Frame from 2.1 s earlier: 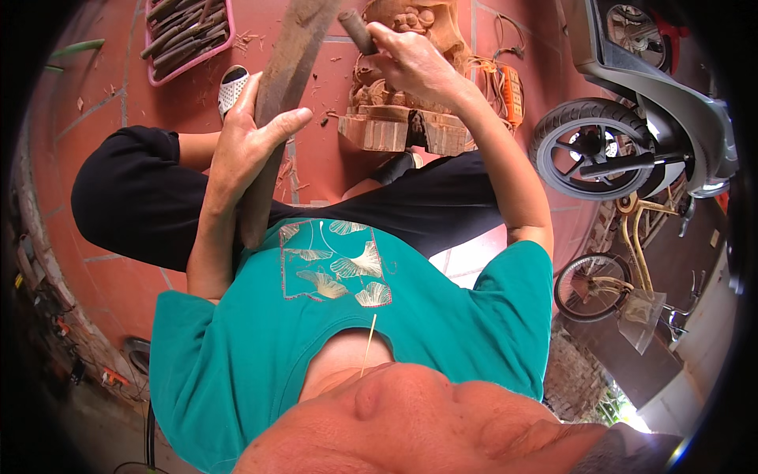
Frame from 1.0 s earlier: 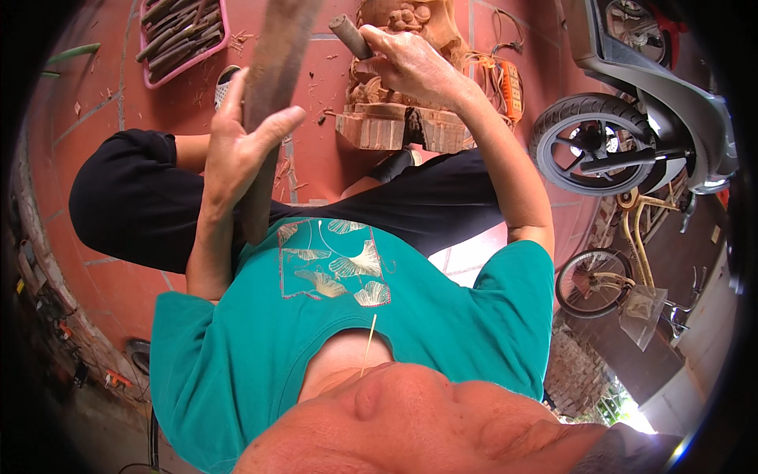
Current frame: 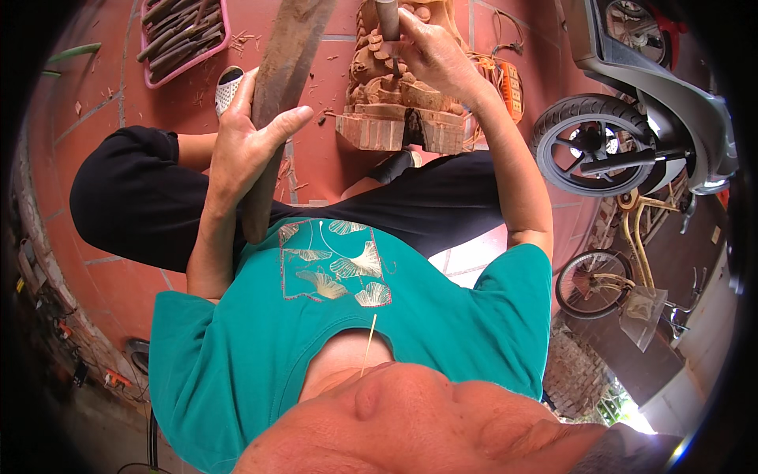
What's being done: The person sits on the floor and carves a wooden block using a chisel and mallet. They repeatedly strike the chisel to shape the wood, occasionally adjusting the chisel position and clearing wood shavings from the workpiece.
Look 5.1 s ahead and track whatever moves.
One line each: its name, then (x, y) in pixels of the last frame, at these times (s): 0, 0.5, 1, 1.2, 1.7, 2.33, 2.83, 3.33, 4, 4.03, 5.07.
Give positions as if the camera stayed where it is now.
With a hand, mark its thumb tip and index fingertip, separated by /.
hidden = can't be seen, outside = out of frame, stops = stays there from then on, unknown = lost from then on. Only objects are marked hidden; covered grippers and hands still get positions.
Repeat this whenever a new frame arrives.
long flat wooden mallet: (281, 85) (305, 83) (305, 85) (283, 86) (283, 84) (287, 88) (284, 84) (267, 83) (293, 93) (289, 92) (262, 81)
wooden-handled chisel: (391, 38) (382, 47) (384, 42) (409, 20) (377, 30) (367, 40) (385, 23) (366, 36) (371, 34) (374, 33) (360, 40)
left hand: (308, 108)/(286, 71) (325, 116)/(299, 68) (325, 127)/(300, 80) (310, 111)/(287, 72) (312, 111)/(288, 70) (308, 111)/(291, 77) (308, 106)/(287, 72) (301, 99)/(279, 63) (315, 118)/(287, 83) (313, 116)/(286, 81) (297, 94)/(271, 63)
right hand: (384, 44)/(393, 27) (380, 59)/(379, 35) (378, 55)/(382, 37) (410, 24)/(405, 5) (376, 35)/(376, 22) (365, 48)/(370, 32) (376, 34)/(382, 22) (372, 44)/(367, 33) (371, 44)/(371, 28) (372, 43)/(374, 28) (360, 49)/(359, 33)

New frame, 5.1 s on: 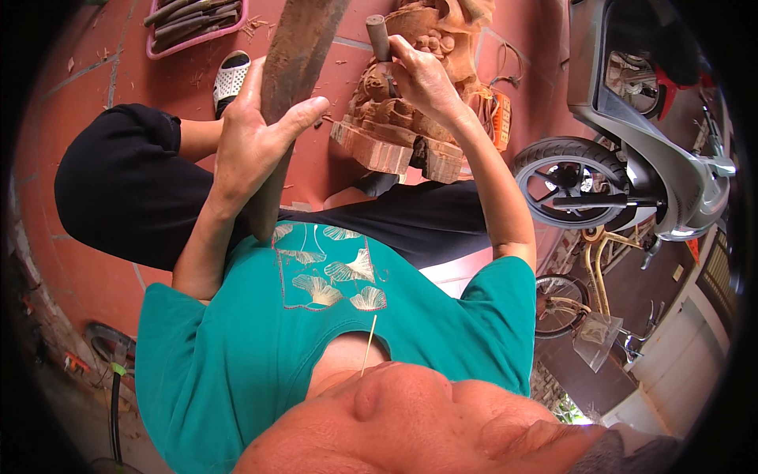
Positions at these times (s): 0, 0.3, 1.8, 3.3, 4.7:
long flat wooden mallet: (288, 83) (304, 90) (274, 77) (297, 95) (286, 91)
wooden-handled chisel: (384, 56) (380, 56) (367, 58) (379, 52) (385, 47)
left hand: (326, 107)/(298, 64) (327, 112)/(305, 71) (313, 94)/(287, 63) (323, 108)/(300, 83) (316, 98)/(292, 73)
right hand: (381, 65)/(385, 48) (377, 65)/(382, 47) (364, 66)/(367, 48) (374, 59)/(378, 47) (379, 52)/(384, 38)

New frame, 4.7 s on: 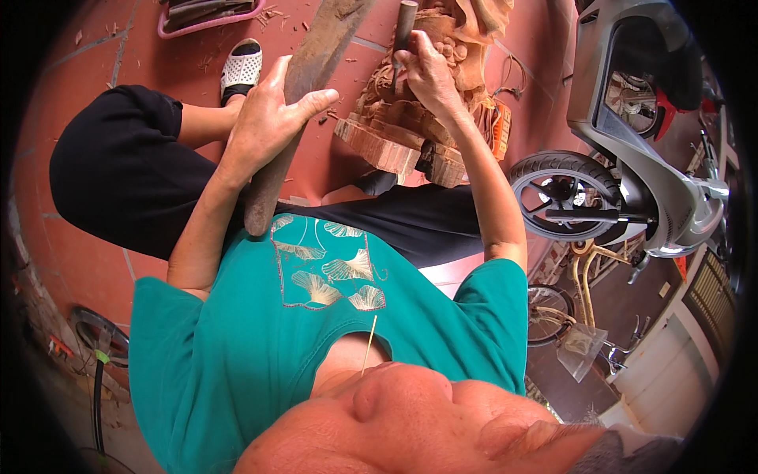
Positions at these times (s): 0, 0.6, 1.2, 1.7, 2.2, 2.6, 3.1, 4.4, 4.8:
long flat wooden mallet: (303, 83) (311, 86) (311, 84) (314, 81) (317, 82) (321, 83) (315, 83) (353, 87) (354, 89)
wooden-handled chisel: (400, 50) (373, 65) (405, 46) (418, 48) (399, 58) (391, 62) (410, 53) (449, 105) (445, 114)
left hand: (334, 93)/(309, 65) (334, 99)/(310, 73) (336, 102)/(311, 68) (341, 101)/(315, 64) (344, 103)/(318, 61) (342, 102)/(318, 67) (339, 103)/(316, 66) (379, 112)/(359, 82) (385, 114)/(363, 76)
right hand: (395, 54)/(401, 41) (375, 72)/(373, 54) (400, 50)/(405, 36) (406, 51)/(409, 33) (386, 68)/(399, 45) (380, 72)/(391, 46) (397, 59)/(412, 42) (431, 111)/(445, 97) (430, 121)/(433, 111)

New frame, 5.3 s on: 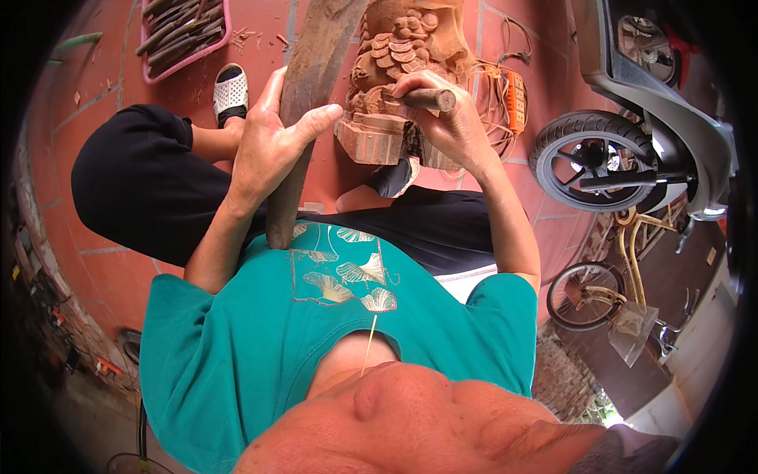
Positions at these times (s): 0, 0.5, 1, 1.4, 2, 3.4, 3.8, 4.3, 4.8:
long flat wooden mallet: (306, 92) (302, 92) (280, 92) (278, 94) (283, 92) (287, 94) (302, 101) (305, 100) (285, 96)
wooden-handled chisel: (415, 98) (397, 89) (395, 62) (419, 68) (404, 66) (380, 76) (365, 76) (380, 70) (385, 72)
left hand: (336, 109)/(316, 74) (333, 111)/(312, 74) (310, 103)/(293, 77) (310, 104)/(293, 75) (312, 104)/(294, 77) (315, 122)/(292, 75) (317, 138)/(292, 83) (321, 135)/(295, 81) (312, 130)/(285, 78)
right hand: (402, 105)/(399, 94) (388, 101)/(385, 88) (383, 84)/(381, 66) (405, 78)/(407, 62) (393, 81)/(397, 58) (370, 90)/(372, 67) (360, 91)/(359, 62) (368, 84)/(375, 64) (367, 91)/(375, 66)

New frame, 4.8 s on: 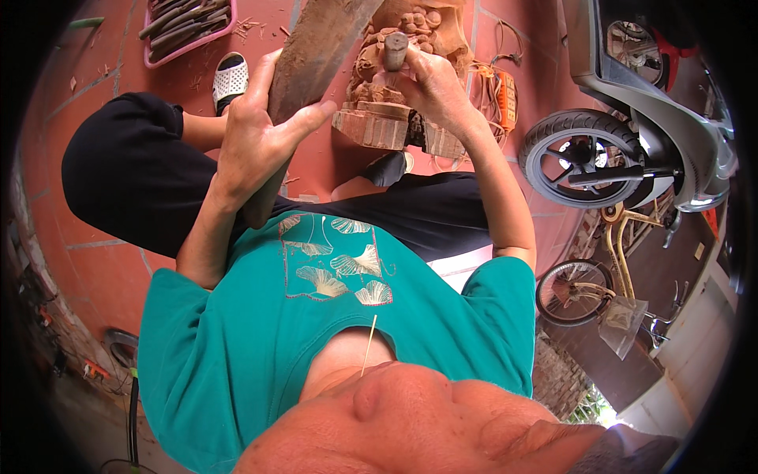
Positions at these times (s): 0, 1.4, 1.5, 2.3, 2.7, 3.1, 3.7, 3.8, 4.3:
long flat wooden mallet: (303, 73) (320, 74) (317, 72) (315, 69) (270, 62) (264, 59) (245, 71) (255, 73) (275, 69)
wooden-handled chisel: (393, 62) (413, 56) (424, 53) (392, 50) (365, 43) (358, 50) (395, 35) (390, 38) (368, 63)
left hand: (328, 106)/(303, 58) (333, 112)/(308, 60) (334, 109)/(307, 57) (337, 109)/(314, 60) (305, 84)/(289, 60) (298, 75)/(283, 63) (271, 65)/(266, 64) (282, 70)/(274, 69) (308, 88)/(290, 64)
right hand: (376, 78)/(384, 55) (395, 65)/(401, 52) (403, 60)/(410, 47) (381, 65)/(391, 44) (355, 60)/(360, 37) (353, 66)/(356, 43) (379, 47)/(388, 35) (380, 52)/(390, 39) (366, 77)/(368, 54)

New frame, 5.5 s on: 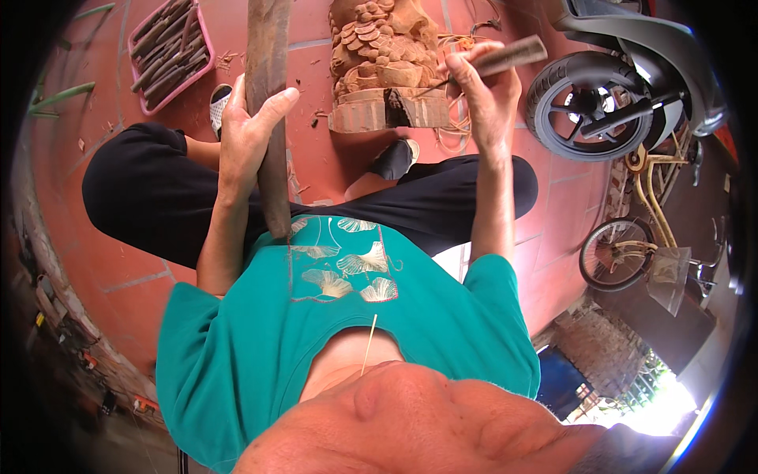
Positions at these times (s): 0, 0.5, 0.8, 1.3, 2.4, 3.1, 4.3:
long flat wooden mallet: (267, 83) (233, 61) outside outside outside outside (302, 14)
wooden-handled chisel: (476, 69) (503, 104) (520, 117) (504, 108) (523, 97) (432, 48) (462, 70)
left hand: (291, 90)/(280, 77) (261, 64)/(257, 42) outside outside outside outside outside
right hand: (447, 53)/(460, 53) (503, 99)/(512, 91) (525, 112)/(526, 105) (510, 98)/(505, 94) (518, 84)/(523, 76) (417, 47)/(419, 39) (452, 59)/(464, 51)

